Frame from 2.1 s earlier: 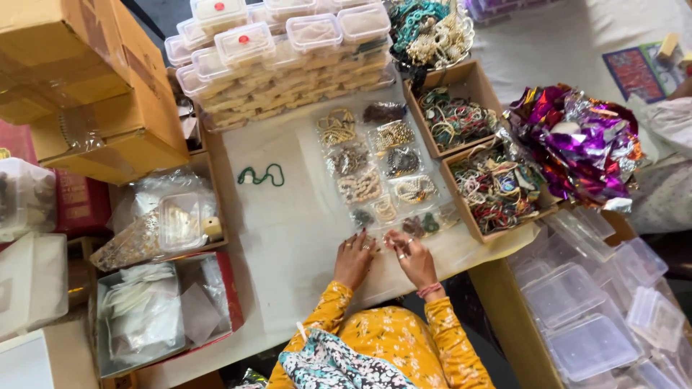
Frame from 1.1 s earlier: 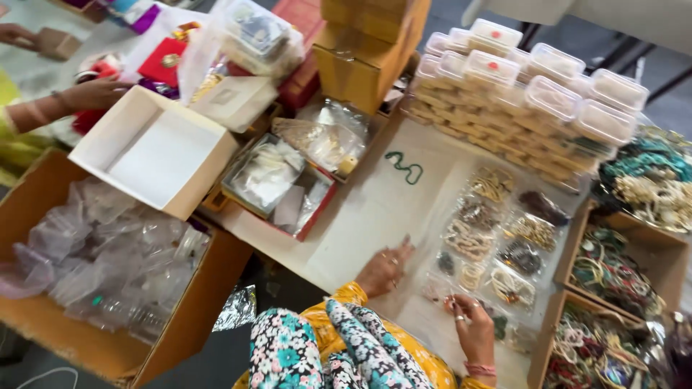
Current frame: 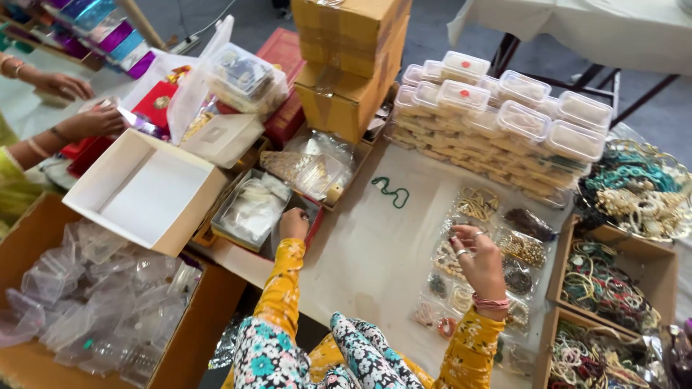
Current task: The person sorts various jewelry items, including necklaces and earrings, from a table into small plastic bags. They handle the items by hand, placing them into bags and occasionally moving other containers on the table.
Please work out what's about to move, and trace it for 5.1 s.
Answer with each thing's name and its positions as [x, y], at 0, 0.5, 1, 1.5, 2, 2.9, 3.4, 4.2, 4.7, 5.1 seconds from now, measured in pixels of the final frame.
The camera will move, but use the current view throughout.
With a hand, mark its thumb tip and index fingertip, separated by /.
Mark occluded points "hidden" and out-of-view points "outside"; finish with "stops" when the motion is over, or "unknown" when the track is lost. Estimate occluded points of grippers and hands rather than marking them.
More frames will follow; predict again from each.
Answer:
green bead necklace: [390, 191] [390, 191] [390, 191] [390, 191] [390, 191] [390, 191] [390, 191] [400, 240] [423, 239] [425, 246]
small clear zip bag: [304, 216] [336, 210] [417, 237] [423, 243] [424, 251] [395, 230] [359, 218] [372, 245] [396, 249] [412, 249]
left hand: [305, 214]/[304, 212] [329, 213]/[330, 206] [405, 241]/[410, 237] [424, 248]/[414, 243] [422, 260]/[422, 231] [404, 234]/[394, 213] [371, 222]/[362, 208] [384, 251]/[377, 231] [410, 260]/[401, 230] [425, 265]/[415, 226]
right hand: [455, 237]/[459, 224] [420, 245]/[426, 227] [425, 249]/[429, 226] [433, 253]/[439, 236] [423, 251]/[431, 251] [396, 228]/[397, 227] [389, 182]/[393, 169] [399, 251]/[397, 240] [430, 236]/[433, 230] [437, 247]/[443, 238]

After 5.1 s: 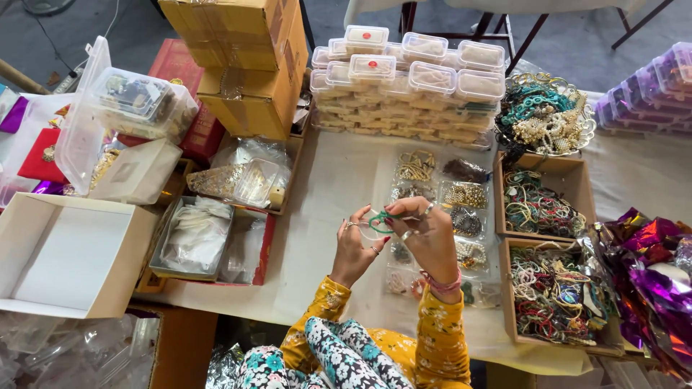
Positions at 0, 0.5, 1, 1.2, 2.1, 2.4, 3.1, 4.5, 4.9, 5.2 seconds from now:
small clear zip bag: [371, 229] [372, 233] [373, 228] [372, 227] [384, 225] [382, 226] [384, 222] [388, 228] [381, 222] [383, 218]
left hand: [387, 240]/[368, 207] [391, 244]/[376, 209] [392, 240]/[376, 207] [388, 236]/[372, 201] [396, 233]/[390, 195] [395, 231]/[387, 196] [398, 232]/[386, 195] [398, 233]/[388, 194] [391, 228]/[390, 214] [389, 224]/[389, 212]
right hand: [391, 221]/[394, 211] [397, 225]/[399, 215] [386, 217]/[390, 208] [382, 218]/[386, 210] [389, 218]/[393, 210] [392, 224]/[392, 211] [399, 220]/[401, 206] [391, 234]/[385, 220] [396, 223]/[391, 214] [418, 200]/[409, 191]

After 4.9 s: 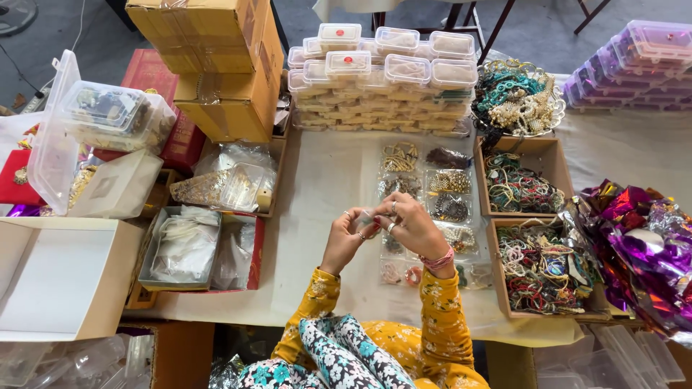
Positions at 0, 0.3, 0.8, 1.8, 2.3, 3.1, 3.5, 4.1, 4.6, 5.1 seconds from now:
left hand: [376, 225]/[373, 211] [373, 222]/[372, 210] [371, 218]/[371, 208] [366, 216]/[375, 214] [360, 211]/[374, 206] [353, 207]/[368, 203] [353, 207]/[368, 200] [354, 208]/[369, 199] stops
right hand: [379, 219]/[374, 211] [399, 195]/[389, 187] [388, 200]/[384, 193] [382, 212]/[375, 203] [371, 227]/[370, 214] [377, 218]/[374, 209] [375, 221]/[371, 205] [372, 223]/[368, 209] [382, 211]/[378, 206] [376, 219]/[371, 210]

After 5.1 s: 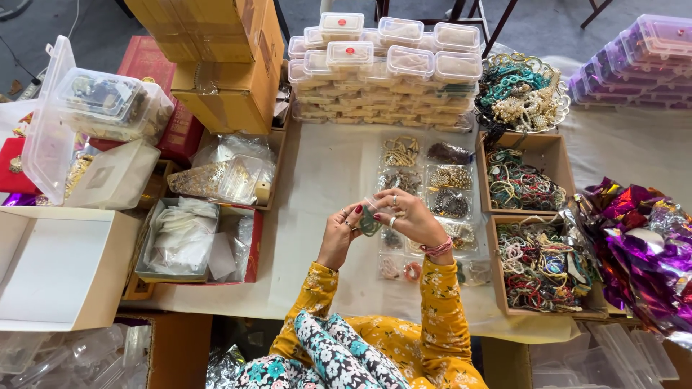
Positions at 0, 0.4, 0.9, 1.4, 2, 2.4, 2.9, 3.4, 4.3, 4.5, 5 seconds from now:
green bead necklace: [369, 223] [371, 226] [360, 224] [370, 222] [362, 226] [354, 238] [357, 227] [355, 228] [362, 226] [369, 228] [360, 204]
small clear zip bag: [369, 218] [371, 221] [361, 219] [369, 218] [358, 222] [350, 237] [355, 226] [354, 227] [362, 226] [369, 227] [360, 203]
left hand: [358, 208]/[369, 205] [358, 209]/[364, 207] [352, 205]/[358, 205] [358, 210]/[360, 208] [352, 221]/[356, 219] [336, 236]/[331, 227] [332, 251]/[330, 241] [335, 253]/[335, 242] stops
right hand: [377, 216]/[373, 207] [379, 211]/[378, 207] [373, 225]/[372, 215] [378, 213]/[376, 207] [404, 196]/[404, 187] [379, 209]/[378, 202] [339, 262]/[348, 229] [340, 260]/[346, 231] [350, 245]/[354, 224] [356, 247]/[359, 224] [341, 234]/[350, 209]

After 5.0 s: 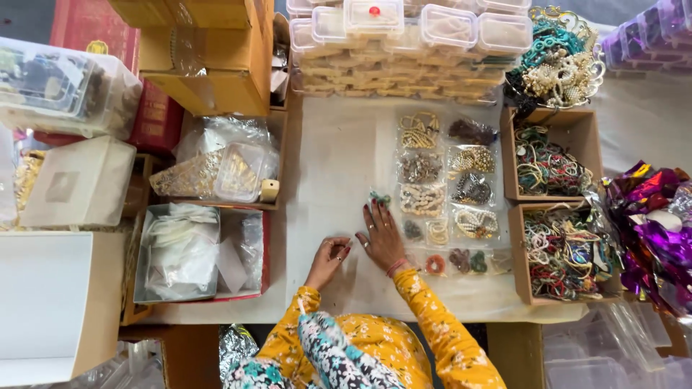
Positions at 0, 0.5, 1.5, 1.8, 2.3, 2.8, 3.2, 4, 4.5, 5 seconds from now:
green bead necklace: [379, 200] [382, 132] [379, 115] stops
small clear zip bag: [379, 199] [382, 131] [379, 114] stops
frosted white plastic box: [78, 184] [78, 184] [78, 184] [78, 184] [70, 187] [114, 190] [48, 126] outside outside outside
shiny gold fabric pouch: hidden hidden hidden hidden hidden [26, 197] [26, 197] [26, 197] [26, 197] [46, 186]
left hand: [347, 250]/[347, 242] [346, 253]/[346, 245] [351, 247]/[348, 239] [285, 231]/[284, 221] [108, 206]/[76, 181] [145, 240]/[116, 207] [94, 196]/[52, 174] [68, 4]/outside [97, 6]/[80, 1] [94, 196]/[83, 191]
right hand: [358, 233]/[367, 205] [364, 166]/[368, 139] [352, 189]/[358, 166] [365, 218]/[356, 216] [364, 221]/[354, 217] [364, 222]/[353, 217] [364, 223]/[354, 219] [365, 220]/[355, 219] [369, 221]/[359, 220] [370, 217]/[361, 213]

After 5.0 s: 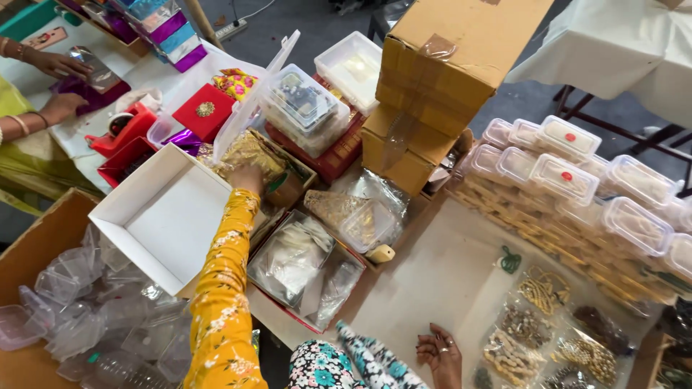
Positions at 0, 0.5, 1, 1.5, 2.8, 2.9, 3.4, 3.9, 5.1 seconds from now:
shiny gold fabric pouch: [249, 157] [275, 180] [430, 312] [444, 324] [426, 312] [416, 315] [401, 290] [396, 306] [406, 307]
clear bag of cream-gold bead strands: [544, 289] [544, 289] [544, 289] [544, 289] [544, 289] [544, 289] [544, 289] [544, 289] [515, 323]
left hand: [264, 177]/[260, 170] [283, 154]/[275, 151] [439, 318]/[444, 323] [425, 318]/[424, 317] [415, 327]/[426, 318] [410, 325]/[419, 317] [415, 307]/[415, 298] [413, 325]/[413, 321] [425, 313]/[428, 306]
right hand: [440, 337]/[434, 326] [441, 341]/[434, 330] [427, 341]/[433, 330] [445, 346]/[446, 342] outside outside [505, 346]/[524, 342] [534, 290]/[558, 283] [519, 338]/[534, 330]

